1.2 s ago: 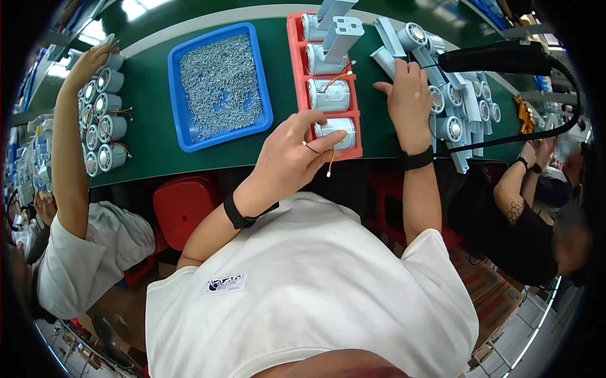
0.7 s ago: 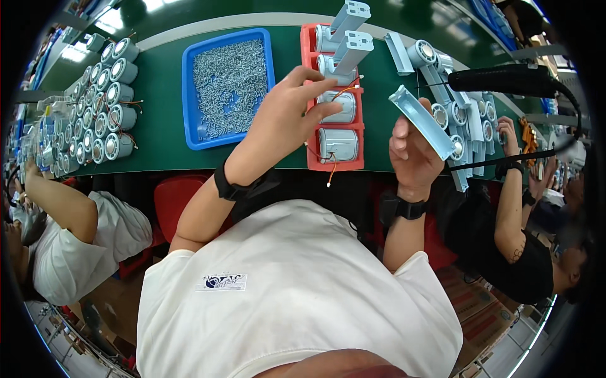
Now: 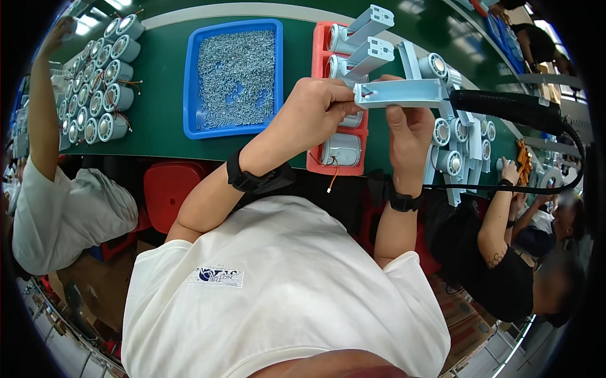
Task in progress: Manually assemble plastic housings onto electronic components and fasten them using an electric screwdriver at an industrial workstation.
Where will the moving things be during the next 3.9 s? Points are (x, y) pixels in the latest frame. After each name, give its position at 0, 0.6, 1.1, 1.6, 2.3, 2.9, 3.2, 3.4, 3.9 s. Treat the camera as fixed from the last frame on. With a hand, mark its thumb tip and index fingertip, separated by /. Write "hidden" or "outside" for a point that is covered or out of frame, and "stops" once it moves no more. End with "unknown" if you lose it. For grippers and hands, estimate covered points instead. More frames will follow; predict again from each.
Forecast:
light blue plastic housing: (400, 94) (361, 105) (357, 95) (366, 95) stops
light blue plastic housing: (410, 60) (410, 60) (410, 60) (404, 50) (410, 156) (397, 125) (402, 145) (397, 130) (385, 171)
left hand: (351, 108)/(356, 97) (336, 125)/(336, 91) (336, 125)/(337, 90) (334, 164)/(351, 148) (351, 154)/(354, 150) (352, 162)/(362, 158) (347, 160)/(360, 158) (350, 159)/(364, 157) (337, 165)/(351, 145)
right hand: (392, 109)/(389, 81) (358, 114)/(361, 99) (356, 114)/(360, 97) (396, 66)/(418, 59) (397, 160)/(400, 133) (391, 153)/(386, 119) (389, 163)/(381, 128) (387, 160)/(381, 126) (361, 171)/(371, 148)

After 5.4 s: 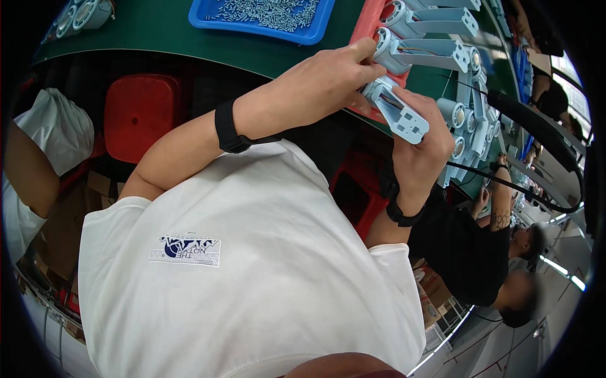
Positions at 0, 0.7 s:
light blue plastic housing: (397, 112) (382, 107)
left hand: (366, 104)/(387, 76) outside
right hand: (395, 111)/(400, 91) (526, 141)/(530, 143)

